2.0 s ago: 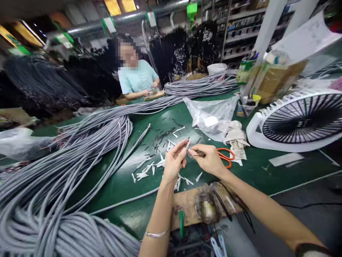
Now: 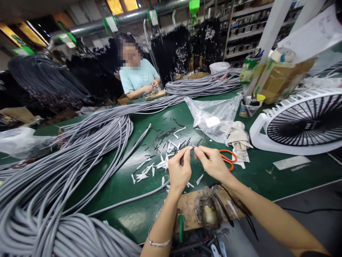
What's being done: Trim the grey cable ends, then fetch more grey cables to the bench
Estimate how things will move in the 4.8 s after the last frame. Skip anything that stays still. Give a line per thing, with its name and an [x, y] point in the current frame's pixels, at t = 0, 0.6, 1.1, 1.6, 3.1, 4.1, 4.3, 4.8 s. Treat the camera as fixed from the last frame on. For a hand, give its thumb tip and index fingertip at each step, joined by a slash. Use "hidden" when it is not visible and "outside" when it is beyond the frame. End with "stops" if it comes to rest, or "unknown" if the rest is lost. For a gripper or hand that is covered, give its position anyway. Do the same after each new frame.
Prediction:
orange-handled scissors: [228, 158] [228, 158] [228, 158] [228, 158] [228, 158] [196, 154] [198, 155] [196, 156]
grey cable: [136, 198] [138, 198] [135, 198] [134, 196] [126, 210] [122, 217] [120, 217] [125, 213]
thin dark metal blade tool: [198, 145] [204, 148] [201, 154] [205, 148] hidden hidden hidden hidden
left hand: [189, 151]/[192, 147] [188, 150]/[193, 155] [191, 153]/[195, 162] [190, 157]/[193, 154] [183, 147]/[182, 152] [191, 158]/[190, 153] [183, 151]/[184, 153] [184, 151]/[185, 158]
right hand: [194, 149]/[198, 161] [194, 149]/[194, 150] [198, 153]/[193, 154] [193, 158]/[195, 159] [188, 184]/[179, 185] [191, 152]/[194, 150] [192, 152]/[196, 151] [193, 154]/[197, 152]

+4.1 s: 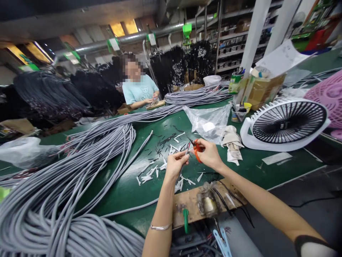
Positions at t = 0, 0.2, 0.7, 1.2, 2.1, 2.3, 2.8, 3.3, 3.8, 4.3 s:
orange-handled scissors: [196, 149] [199, 150] [196, 154] [198, 144] [199, 148] [199, 148] [200, 149] [204, 147] [203, 153] [200, 158]
grey cable: [135, 208] [135, 206] [139, 202] [143, 203] [144, 196] [145, 196] [144, 196] [143, 194] [142, 192] [143, 191]
left hand: [192, 155]/[191, 153] [185, 149]/[186, 152] [186, 150]/[186, 157] [192, 154]/[190, 153] [191, 148]/[190, 149] [189, 147]/[191, 151] [186, 149]/[187, 150] [192, 150]/[187, 147] [186, 152]/[189, 152] [187, 153]/[189, 154]
right hand: [192, 151]/[194, 149] [193, 151]/[196, 150] [193, 153]/[197, 152] [189, 147]/[194, 146] [190, 152]/[195, 149] [190, 153]/[196, 149] [190, 151]/[196, 150] [196, 149]/[200, 149] [196, 153]/[203, 153] [197, 157]/[200, 158]

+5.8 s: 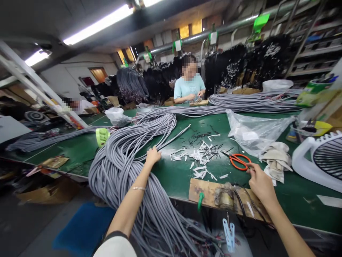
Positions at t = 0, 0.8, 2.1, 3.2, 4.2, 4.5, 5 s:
grey cable: [156, 149] [168, 157] [175, 161] [169, 167] [172, 164] stops
thin dark metal blade tool: [250, 168] [226, 144] [222, 152] [218, 159] [221, 155] [221, 152] [222, 151]
left hand: [162, 152]/[159, 147] [215, 146]/[219, 146] [210, 149]/[211, 147] [209, 149]/[209, 150] [213, 153]/[214, 152] [210, 151]/[210, 149] [212, 151]/[214, 154]
right hand: [250, 170]/[246, 165] [220, 144]/[219, 140] [216, 148]/[216, 154] [211, 155]/[209, 159] [216, 152]/[215, 157] [212, 152]/[214, 153] [218, 150]/[216, 153]

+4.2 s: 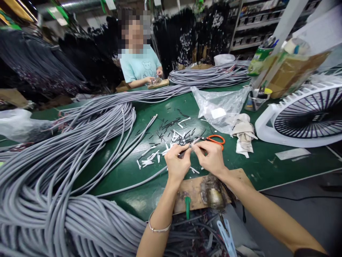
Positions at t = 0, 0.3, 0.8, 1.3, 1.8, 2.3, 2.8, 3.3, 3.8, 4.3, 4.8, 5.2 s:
thin dark metal blade tool: [200, 148] [198, 145] [199, 142] [198, 147] [198, 146] [200, 148] [200, 144] [204, 142] [205, 143] [205, 142] [204, 142] [201, 143]
left hand: [189, 147]/[190, 146] [186, 146]/[185, 143] [188, 146]/[190, 147] [187, 146]/[187, 143] [187, 146]/[187, 145] [190, 148]/[190, 148] [188, 148]/[189, 147] [191, 147]/[192, 143] [187, 144]/[186, 138] [193, 147]/[192, 148] [190, 149]/[192, 146] [190, 148]/[189, 142]
right hand: [193, 147]/[193, 153] [188, 148]/[191, 147] [194, 143]/[192, 146] [194, 146]/[195, 146] [197, 145]/[196, 146] [194, 146]/[193, 152] [192, 145]/[192, 148] [197, 144]/[196, 148] [197, 143]/[196, 142] [197, 140]/[198, 145] [193, 142]/[197, 140] [194, 143]/[194, 146]

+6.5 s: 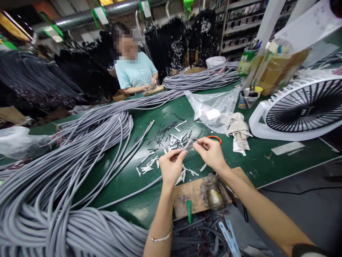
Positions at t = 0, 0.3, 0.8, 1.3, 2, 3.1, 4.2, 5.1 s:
thin dark metal blade tool: [201, 144] [199, 147] [202, 143] [195, 158] [200, 147] [197, 153] [201, 152] [204, 142]
left hand: [186, 151]/[186, 150] [188, 153]/[189, 152] [189, 154]/[191, 154] [185, 151]/[184, 150] [191, 154]/[194, 159] [183, 149]/[186, 143] [189, 152]/[192, 147] [194, 157]/[197, 157]
right hand: [194, 143]/[195, 147] [189, 147]/[190, 143] [190, 148]/[187, 147] [190, 152]/[186, 154] [190, 145]/[193, 155] [190, 150]/[190, 160] [198, 143]/[201, 155] [200, 140]/[200, 146]

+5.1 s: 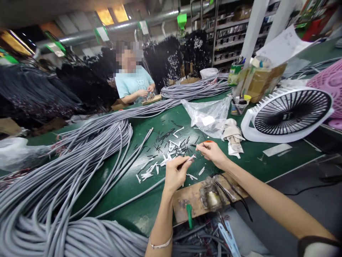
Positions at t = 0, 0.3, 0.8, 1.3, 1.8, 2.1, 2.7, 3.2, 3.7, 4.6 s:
thin dark metal blade tool: [200, 146] [197, 147] [208, 143] [197, 152] [197, 160] [207, 140] [201, 148] [198, 152] [203, 148] [197, 152]
left hand: [191, 160]/[194, 160] [192, 160]/[195, 160] [186, 157]/[188, 158] [189, 161]/[194, 168] [187, 160]/[192, 158] [189, 158]/[192, 158] [188, 158]/[192, 159] [187, 157]/[189, 163] [185, 155]/[188, 159] [187, 157]/[189, 162]
right hand: [196, 144]/[197, 150] [195, 155]/[194, 157] [200, 148]/[198, 146] [193, 155]/[186, 152] [193, 158]/[193, 162] [200, 140]/[195, 138] [190, 150]/[195, 155] [190, 154]/[188, 155] [195, 147]/[193, 148] [189, 153]/[190, 151]

